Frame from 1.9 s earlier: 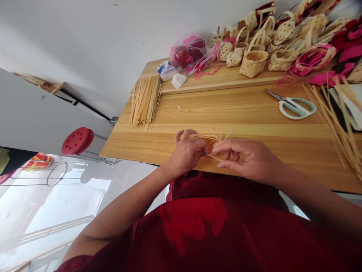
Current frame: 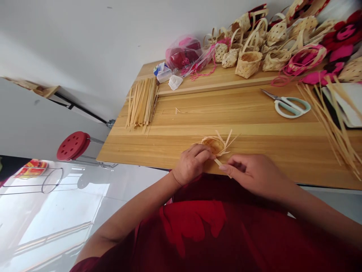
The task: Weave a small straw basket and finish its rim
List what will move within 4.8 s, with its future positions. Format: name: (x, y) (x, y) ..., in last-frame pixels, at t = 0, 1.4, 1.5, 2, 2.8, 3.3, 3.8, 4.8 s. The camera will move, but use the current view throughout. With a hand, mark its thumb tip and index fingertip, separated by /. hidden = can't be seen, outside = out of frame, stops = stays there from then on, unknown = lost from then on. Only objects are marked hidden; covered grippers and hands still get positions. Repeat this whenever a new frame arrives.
left hand: (209, 157)/(214, 159) (219, 153)/(218, 152) (220, 151)/(217, 155) (215, 149)/(216, 152) (217, 153)/(217, 154) (212, 151)/(212, 156) (216, 152)/(216, 156) (219, 152)/(220, 155)
right hand: (220, 165)/(227, 175) (226, 158)/(223, 147) (226, 159)/(221, 143) (225, 162)/(218, 141) (226, 165)/(220, 150) (225, 168)/(224, 163) (229, 165)/(226, 157) (229, 165)/(218, 151)

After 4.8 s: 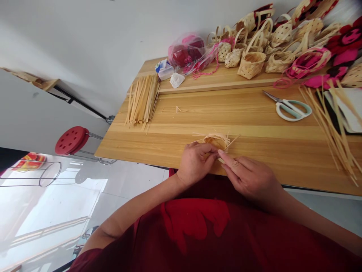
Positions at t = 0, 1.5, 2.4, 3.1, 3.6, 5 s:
small unfinished straw basket: (215, 145) (222, 145) (224, 145) (225, 145) (224, 146) (221, 145)
left hand: (218, 153)/(218, 156) (223, 153)/(223, 154) (223, 149)/(220, 151) (226, 152)/(222, 152) (228, 154)/(224, 154) (226, 155)/(227, 152)
right hand: (227, 166)/(217, 151) (241, 151)/(234, 153) (244, 151)/(242, 156) (239, 142)/(240, 147) (236, 141)/(239, 143) (234, 139)/(229, 141)

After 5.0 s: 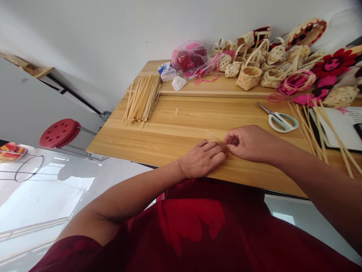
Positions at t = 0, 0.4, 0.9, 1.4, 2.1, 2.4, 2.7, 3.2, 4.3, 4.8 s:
left hand: (221, 159)/(223, 156) (219, 160)/(220, 158) (221, 157)/(222, 159) (215, 155)/(222, 160) (212, 154)/(225, 151) (208, 155)/(214, 152) (211, 155)/(215, 154) (205, 148)/(211, 150) (204, 148)/(210, 153) (208, 153)/(210, 161)
right hand: (230, 144)/(225, 146) (225, 145)/(225, 144) (222, 145)/(221, 145) (221, 144)/(221, 144) (221, 143)/(222, 144) (220, 144)/(221, 145) (220, 143)/(221, 144) (218, 144)/(219, 141) (221, 144)/(226, 149) (224, 150)/(223, 147)

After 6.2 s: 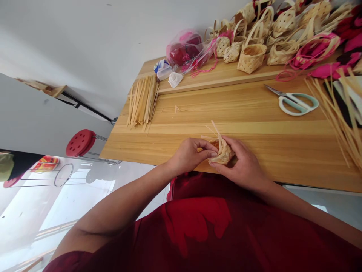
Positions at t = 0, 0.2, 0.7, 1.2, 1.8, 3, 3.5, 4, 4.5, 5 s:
right hand: (212, 161)/(217, 137) (212, 161)/(217, 137) (212, 160)/(217, 137) (211, 160)/(215, 138) (209, 162)/(212, 138) (224, 164)/(220, 163) (226, 159)/(222, 165) (222, 160)/(221, 162) (221, 157)/(220, 157) (228, 159)/(217, 163)

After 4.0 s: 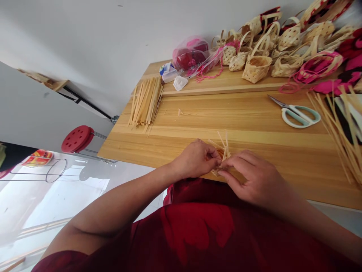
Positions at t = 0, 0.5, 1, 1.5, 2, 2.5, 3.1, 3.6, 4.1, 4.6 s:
left hand: (219, 160)/(219, 166) (216, 165)/(218, 167) (216, 164)/(219, 167) (218, 166)/(220, 167) (217, 164)/(219, 165) (219, 164)/(218, 164) (216, 166)/(217, 164) stops
right hand: (225, 167)/(223, 170) (224, 164)/(223, 165) (230, 167)/(219, 170) (227, 167)/(221, 171) (230, 161)/(226, 165) (230, 155)/(223, 161) (227, 157)/(223, 161) (225, 157)/(224, 163) (227, 168)/(224, 173) (227, 167)/(222, 171)

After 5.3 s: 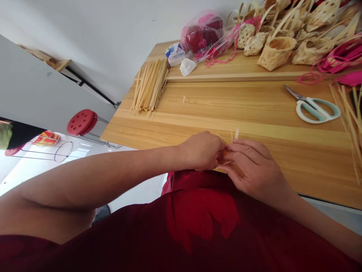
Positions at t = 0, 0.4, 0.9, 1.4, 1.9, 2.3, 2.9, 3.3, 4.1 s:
small unfinished straw basket: (222, 156) (221, 157) (220, 156) (218, 155) (213, 150) (213, 148) (213, 150) stops
left hand: (213, 160)/(217, 163) (212, 157)/(217, 165) (213, 158)/(216, 164) (216, 165)/(215, 168) (208, 157)/(214, 157) (208, 155)/(214, 155) (210, 153)/(211, 160) (209, 154)/(212, 158) (209, 155)/(213, 162)
right hand: (226, 161)/(222, 160) (226, 162)/(224, 163) (222, 161)/(220, 160) (222, 162)/(224, 164) (229, 156)/(232, 144) (229, 156)/(224, 149) (226, 152)/(226, 158) (223, 154)/(224, 160) (222, 158)/(222, 158)

